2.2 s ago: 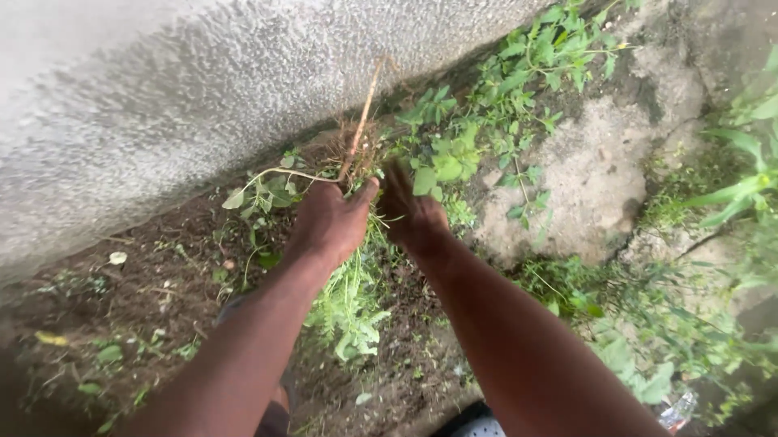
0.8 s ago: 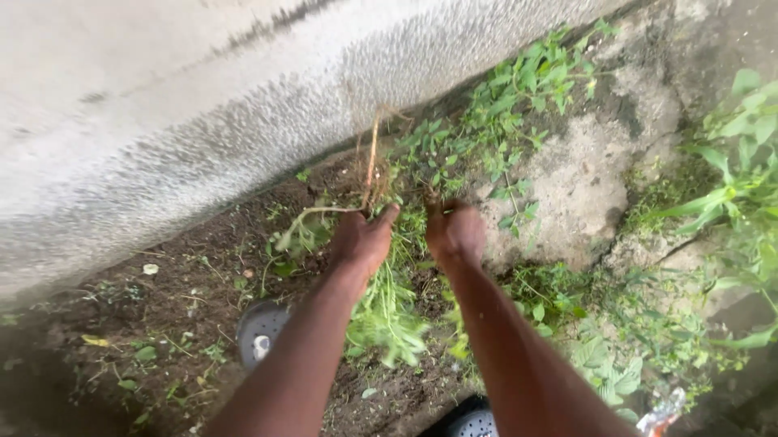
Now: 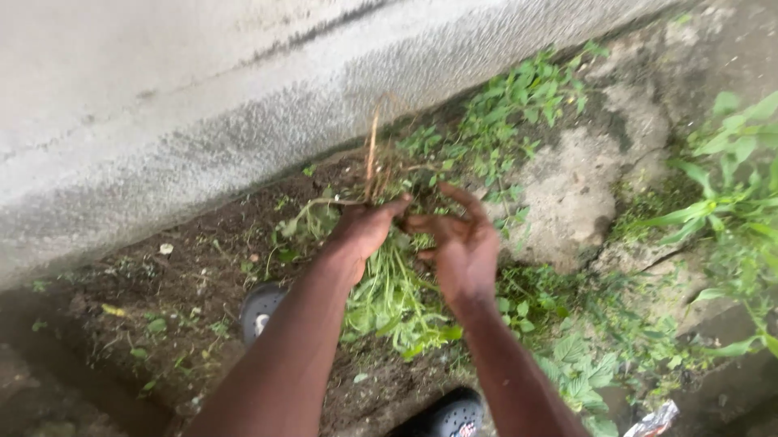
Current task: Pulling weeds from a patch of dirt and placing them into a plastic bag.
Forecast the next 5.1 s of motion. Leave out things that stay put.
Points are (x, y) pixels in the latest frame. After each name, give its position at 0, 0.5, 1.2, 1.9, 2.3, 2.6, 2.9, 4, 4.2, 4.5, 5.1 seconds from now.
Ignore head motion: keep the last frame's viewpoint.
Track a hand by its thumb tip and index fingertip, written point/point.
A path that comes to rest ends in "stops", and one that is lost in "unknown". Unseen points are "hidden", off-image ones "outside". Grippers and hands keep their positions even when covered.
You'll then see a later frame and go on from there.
bundle of leafy weeds with roots: (387, 249) (358, 222) (354, 228) (358, 227) (358, 239) (379, 234) (388, 253) (339, 232) stops
left hand: (407, 198)/(383, 211) (382, 186)/(368, 200) (377, 193)/(364, 204) (378, 194)/(365, 210) (384, 201)/(368, 226) (399, 185)/(382, 198) (405, 192)/(370, 212) (358, 200)/(343, 204) (361, 202)/(352, 210) (356, 200)/(349, 215) (354, 200)/(347, 221)
right hand: (431, 222)/(441, 185) (427, 215)/(423, 203) (415, 217)/(427, 218) (385, 238)/(392, 233) (404, 218)/(401, 216) (406, 197)/(409, 197) (401, 221)/(407, 221) (403, 222)/(408, 215) (378, 215)/(387, 192) (383, 215)/(381, 203) (385, 212)/(386, 211)

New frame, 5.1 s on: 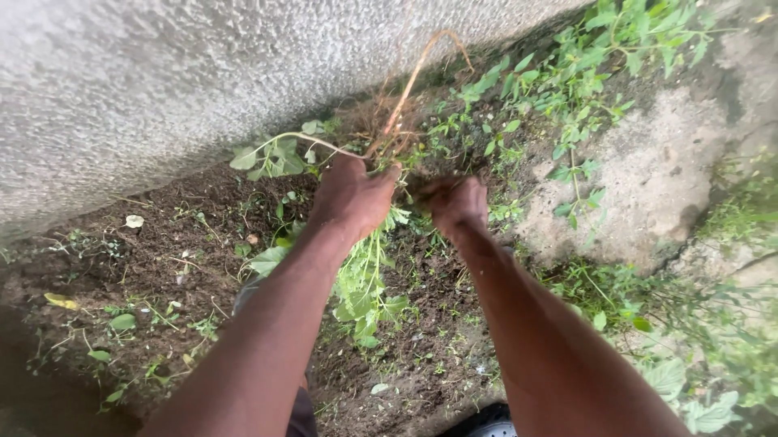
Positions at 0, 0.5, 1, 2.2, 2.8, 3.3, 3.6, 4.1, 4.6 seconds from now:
bundle of leafy weeds with roots: (368, 225) (400, 241) (395, 250) (407, 199) (407, 194) (404, 189) (399, 194) (404, 250) (421, 306)
left hand: (394, 173)/(381, 201) (410, 194)/(399, 207) (406, 188)/(381, 204) (421, 161)/(401, 167) (423, 156)/(403, 168) (425, 149)/(398, 154) (416, 150)/(399, 170) (421, 195)/(419, 210) (427, 254)/(442, 260)
right hand: (425, 192)/(426, 190) (443, 188)/(447, 181) (423, 211)/(417, 195) (446, 123)/(461, 112) (469, 101)/(482, 108) (455, 100)/(456, 107) (443, 109)/(448, 126) (505, 195)/(504, 187) (460, 263)/(456, 250)

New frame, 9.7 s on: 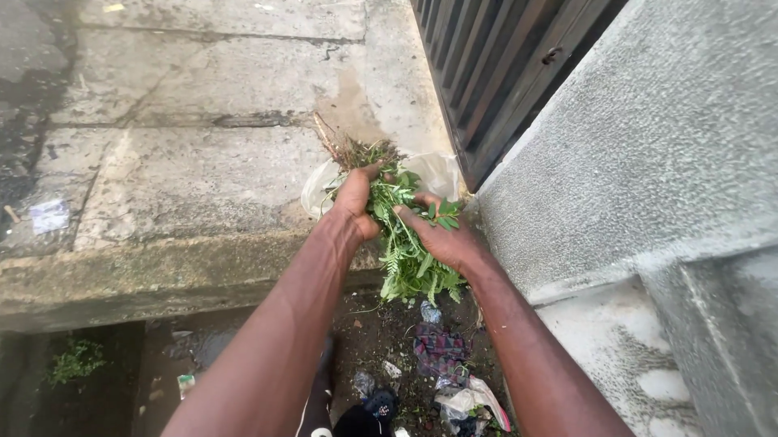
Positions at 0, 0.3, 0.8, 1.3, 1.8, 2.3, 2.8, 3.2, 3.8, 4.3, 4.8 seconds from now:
bundle of leafy weeds with roots: (399, 216) (399, 186) (390, 180) (389, 190) (384, 184) (381, 193) (390, 186) (390, 186) (390, 186) (390, 186) hidden
translucent white plastic bag: (383, 188) (383, 188) (383, 188) (383, 188) (382, 174) (384, 169) (385, 176) (385, 176) (385, 176) (385, 176) hidden
left hand: (378, 164)/(387, 176) (383, 151)/(396, 153) (380, 167)/(393, 170) (382, 176)/(378, 190) (374, 163)/(368, 169) (348, 203)/(345, 206) (380, 180)/(376, 180) (443, 171)/(447, 179) (596, 306)/(593, 316) outside outside
right hand: (396, 210)/(411, 201) (395, 180)/(416, 175) (402, 191)/(404, 175) (414, 187)/(399, 171) (396, 148)/(398, 159) (413, 124)/(406, 122) (397, 174)/(404, 170) (459, 188)/(463, 184) (591, 350)/(593, 342) outside outside

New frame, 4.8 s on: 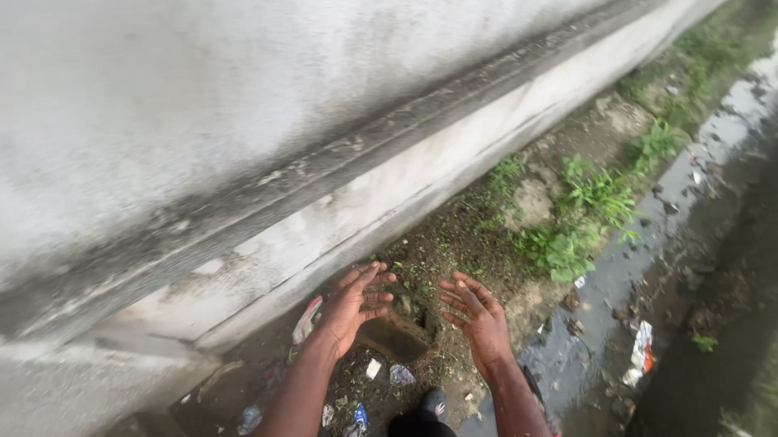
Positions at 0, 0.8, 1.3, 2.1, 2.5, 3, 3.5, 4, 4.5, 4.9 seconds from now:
small handful of weed sprigs: hidden hidden hidden hidden hidden hidden (522, 234) (517, 239) (513, 247) (523, 232)
left hand: (375, 265)/(386, 270) (594, 167)/(591, 179) (641, 129)/(635, 142) (629, 115)/(626, 126) (596, 144)/(594, 153) (546, 191)/(546, 199) (524, 213)/(523, 217) (519, 222)/(517, 226) (517, 226)/(515, 231) (523, 225)/(521, 235)
right hand: (463, 285)/(455, 274) (641, 206)/(624, 202) (674, 172)/(658, 171) (646, 140)/(634, 143) (612, 156)/(603, 159) (553, 203)/(547, 204) (521, 233)/(525, 237) (517, 236)/(522, 245) (516, 248)/(515, 251) (528, 233)/(523, 240)

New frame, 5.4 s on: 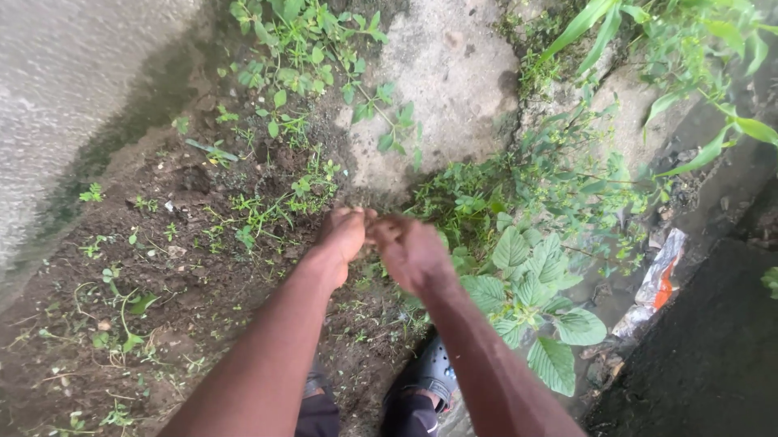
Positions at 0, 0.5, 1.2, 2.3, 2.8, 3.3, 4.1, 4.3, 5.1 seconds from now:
small handful of weed sprigs: (365, 231) (367, 223) (369, 232) (352, 234) (367, 245) (348, 250) (349, 244) (355, 233) (347, 251)
left hand: (367, 218)/(382, 223) (380, 210)/(368, 228) (381, 224)/(375, 249) (357, 226)/(359, 263) (370, 245)/(375, 276) (348, 259)/(362, 272) (341, 243)/(350, 276) (351, 230)/(360, 262) (340, 261)/(359, 275)
right hand: (386, 233)/(378, 223) (422, 234)/(420, 221) (440, 232)/(436, 229) (433, 237)/(427, 227) (386, 267)/(380, 271) (388, 267)/(393, 246) (413, 247)/(408, 251) (407, 244)/(402, 244) (355, 292)/(370, 251)

